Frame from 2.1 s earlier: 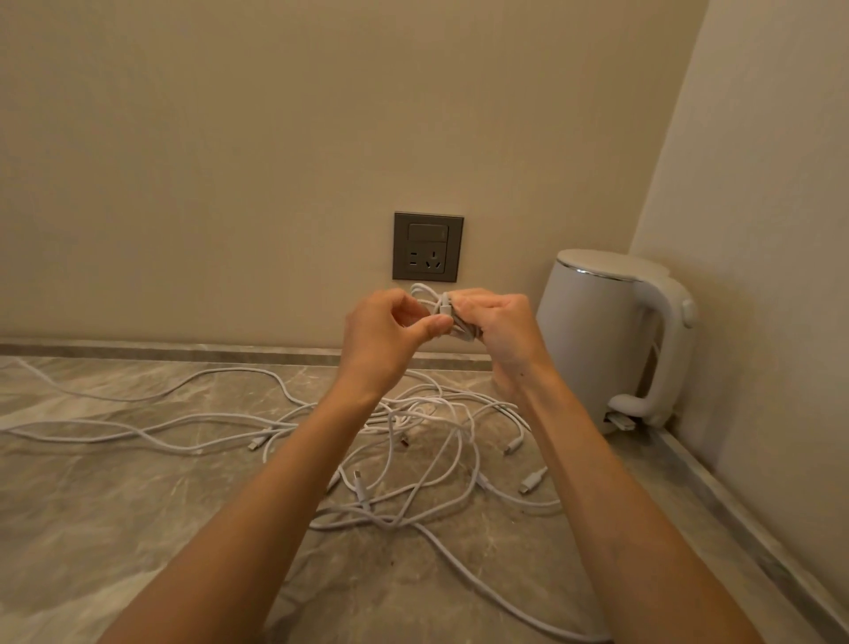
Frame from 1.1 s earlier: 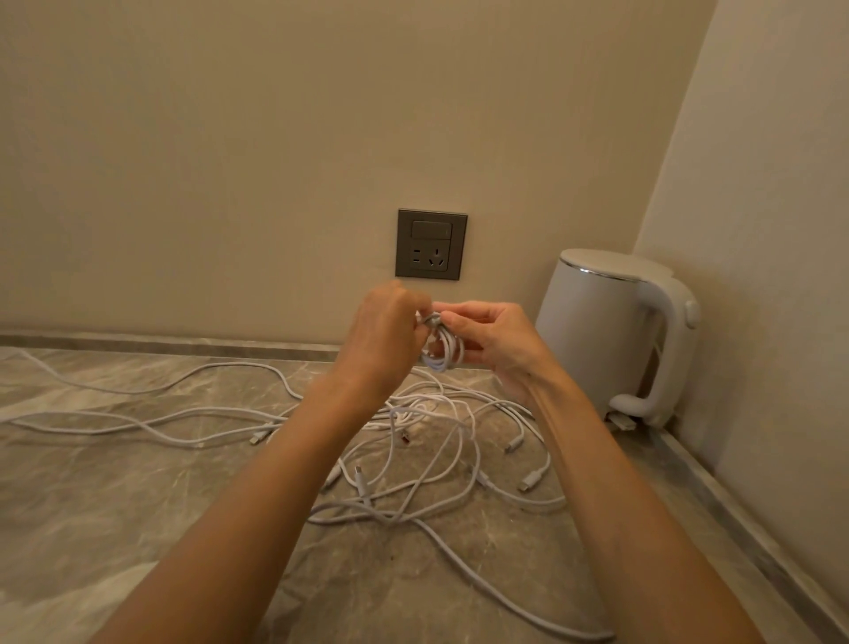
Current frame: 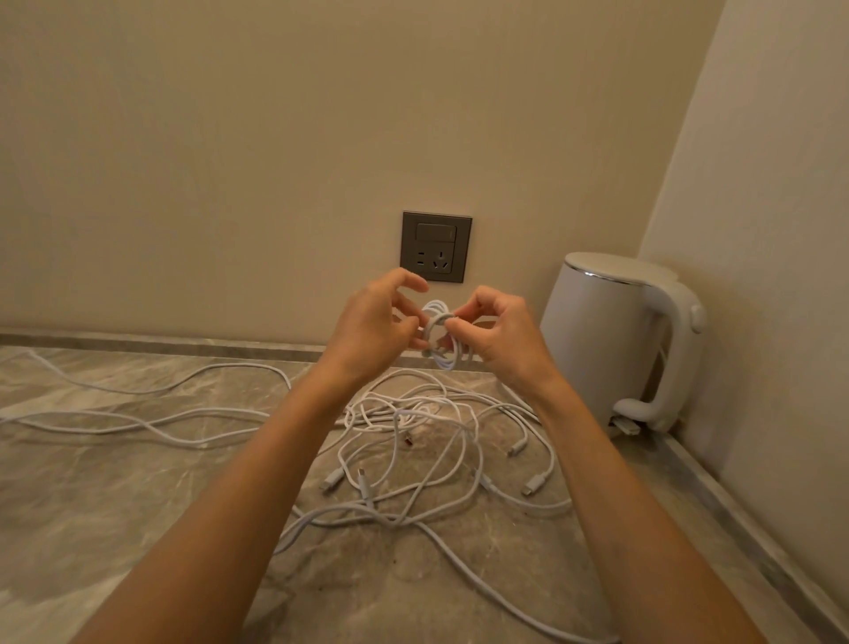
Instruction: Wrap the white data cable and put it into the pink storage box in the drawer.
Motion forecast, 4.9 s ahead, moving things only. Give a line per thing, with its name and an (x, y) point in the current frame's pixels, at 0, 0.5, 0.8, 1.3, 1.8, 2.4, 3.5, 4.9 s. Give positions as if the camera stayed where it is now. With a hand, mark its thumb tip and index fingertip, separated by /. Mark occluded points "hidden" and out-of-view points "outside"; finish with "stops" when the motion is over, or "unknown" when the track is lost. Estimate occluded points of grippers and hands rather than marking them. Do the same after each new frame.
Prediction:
white data cable: (440, 333) (450, 340) (445, 330) (445, 333) (435, 330) (432, 322) (427, 310) (54, 441)
left hand: (421, 316)/(429, 279) (446, 334)/(441, 320) (440, 311)/(434, 307) (435, 313)/(435, 311) (422, 319)/(421, 313) (428, 305)/(427, 301) (409, 310)/(415, 300) (97, 401)/(109, 380)
right hand: (443, 320)/(456, 323) (455, 320)/(453, 315) (449, 311)/(439, 299) (453, 311)/(441, 307) (441, 300)/(431, 297) (441, 295)/(450, 299) (448, 294)/(431, 283) (195, 403)/(183, 394)

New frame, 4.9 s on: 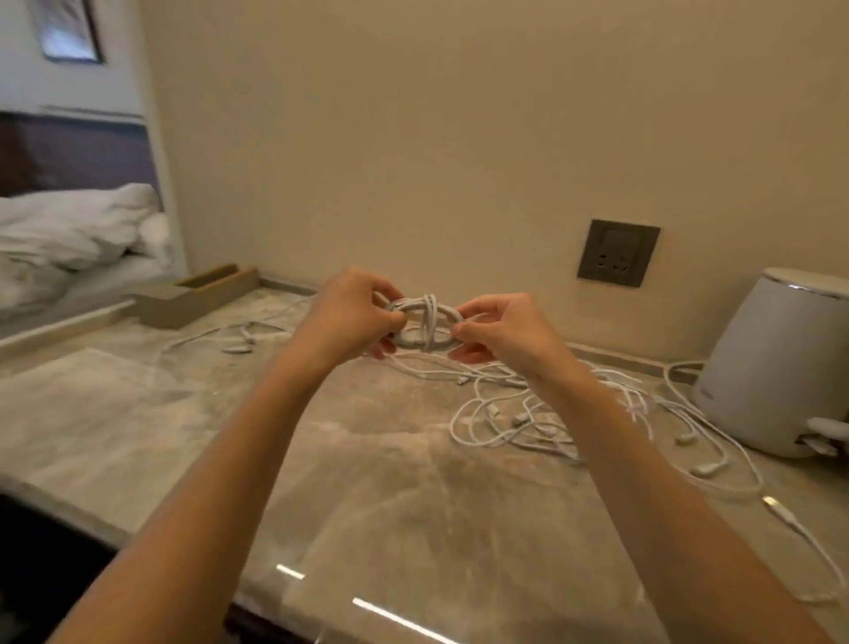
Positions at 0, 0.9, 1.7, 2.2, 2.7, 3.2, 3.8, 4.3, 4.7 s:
white data cable: (426, 324) outside outside outside outside outside hidden hidden hidden
left hand: (411, 317)/(418, 306) outside outside outside outside outside (253, 378)/(261, 377) (544, 408)/(575, 394) (598, 383)/(605, 367)
right hand: (458, 331)/(453, 324) outside outside outside outside outside (340, 378)/(327, 349) (631, 402)/(627, 375) (630, 386)/(624, 389)

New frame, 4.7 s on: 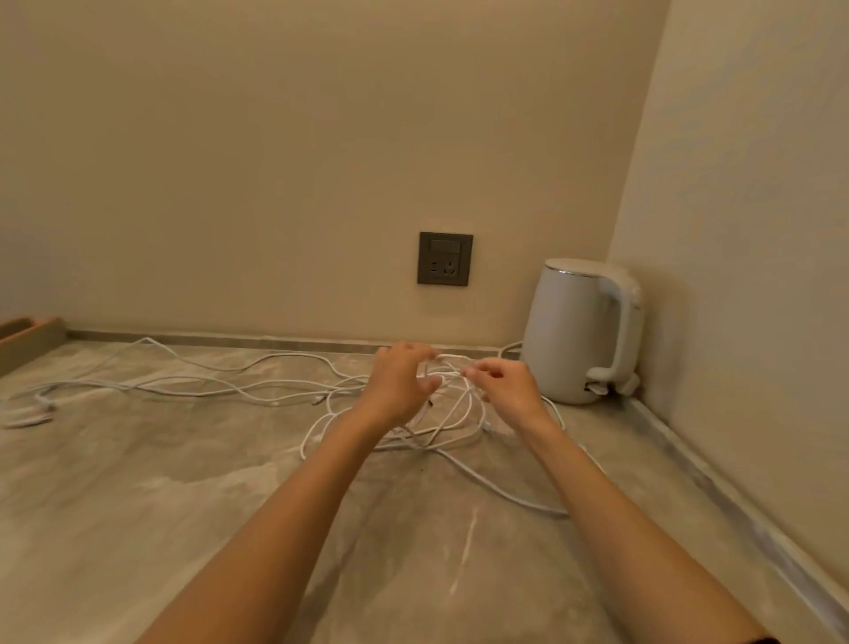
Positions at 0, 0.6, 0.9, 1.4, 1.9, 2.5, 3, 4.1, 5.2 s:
white data cable: (448, 374) (446, 302) (433, 314) (418, 311) (466, 330) (394, 306) (404, 311) (425, 332) (458, 356)
left hand: (433, 373)/(439, 359) (399, 309)/(410, 328) (397, 328)/(388, 313) (368, 320)/(382, 314) (467, 350)/(464, 330) (384, 288)/(401, 308) (375, 297)/(388, 313) (417, 318)/(416, 329) (434, 336)/(439, 355)
right hand: (462, 370)/(458, 374) (485, 313)/(477, 317) (452, 351)/(448, 345) (467, 373)/(454, 361) (480, 329)/(465, 320) (422, 338)/(415, 334) (437, 324)/(430, 325) (417, 302)/(413, 354) (493, 285)/(471, 314)

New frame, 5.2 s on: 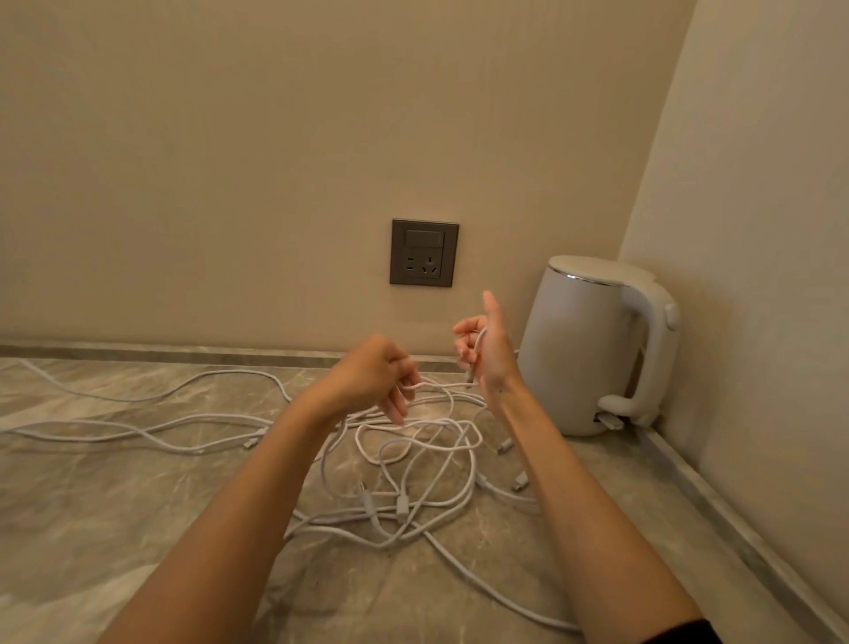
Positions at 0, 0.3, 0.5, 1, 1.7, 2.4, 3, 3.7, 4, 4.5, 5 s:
white data cable: (440, 385) (439, 367) (431, 362) (428, 351) (486, 353) (434, 365) (458, 335) (476, 347) (451, 363) (424, 361) (475, 340)
left hand: (410, 359)/(416, 386) (414, 333)/(405, 368) (405, 296)/(398, 339) (412, 298)/(399, 338) (450, 390)/(427, 416) (430, 320)/(413, 331) (423, 365)/(435, 378) (454, 357)/(445, 386) (408, 285)/(399, 323) (409, 308)/(404, 344) (444, 365)/(434, 404)
right hand: (485, 293)/(457, 330) (465, 301)/(440, 365) (453, 296)/(417, 384) (419, 282)/(408, 384) (536, 282)/(471, 326) (440, 292)/(408, 386) (458, 266)/(439, 351) (513, 268)/(451, 331) (464, 279)/(429, 372) (418, 285)/(388, 389) (524, 273)/(462, 290)

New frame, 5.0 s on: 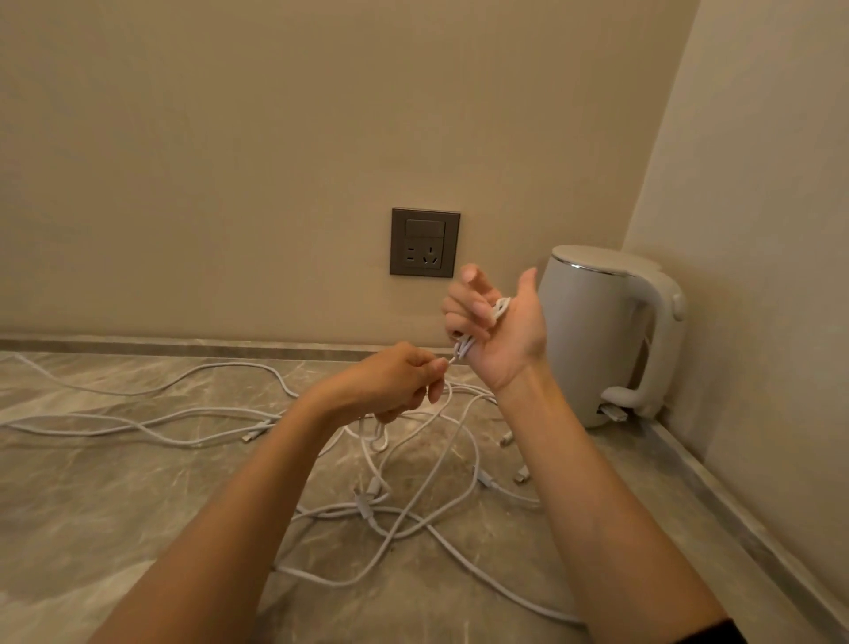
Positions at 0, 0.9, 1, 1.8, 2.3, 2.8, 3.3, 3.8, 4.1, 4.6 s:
white data cable: (478, 331) (447, 375) (447, 373) (465, 337) (483, 345) (482, 361) (445, 378) (444, 358) (477, 330) (474, 339)
left hand: (446, 357)/(436, 396) (422, 321)/(420, 334) (426, 320)/(416, 326) (428, 353)/(426, 377) (408, 392)/(415, 413) (432, 418)/(428, 441) (425, 348)/(427, 358) (409, 306)/(406, 339) (416, 356)/(414, 380) (416, 402)/(419, 421)
right hand: (528, 262)/(465, 280) (440, 285)/(433, 391) (433, 287)/(433, 397) unknown

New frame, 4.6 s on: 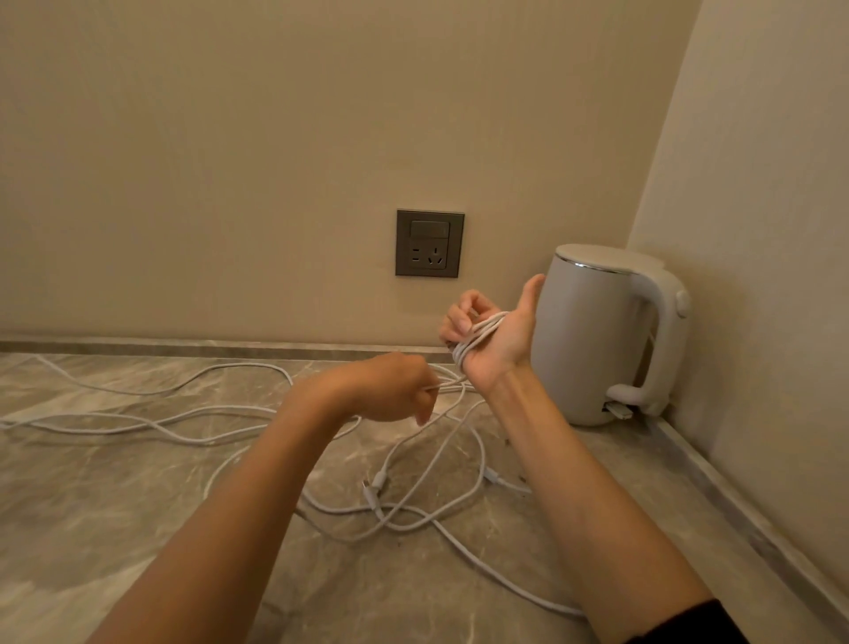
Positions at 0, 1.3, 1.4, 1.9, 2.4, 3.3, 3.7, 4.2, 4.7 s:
white data cable: (478, 337) (478, 330) (481, 333) (476, 342) (468, 383) (466, 336) (442, 331) (429, 363) (418, 325)
left hand: (421, 400)/(425, 419) (426, 349)/(423, 374) (438, 362)/(428, 388) (453, 383)/(436, 413) (402, 308)/(391, 335) (442, 301)/(455, 352) (424, 301)/(420, 335) (430, 299)/(428, 338) (397, 278)/(405, 305)
right hand: (541, 272)/(471, 309) (480, 258)/(438, 329) (499, 263)/(459, 311) (517, 268)/(453, 318) (451, 297)/(447, 390) (446, 265)/(438, 361) (438, 279)/(451, 371) (474, 277)/(453, 344) (437, 278)/(392, 309)

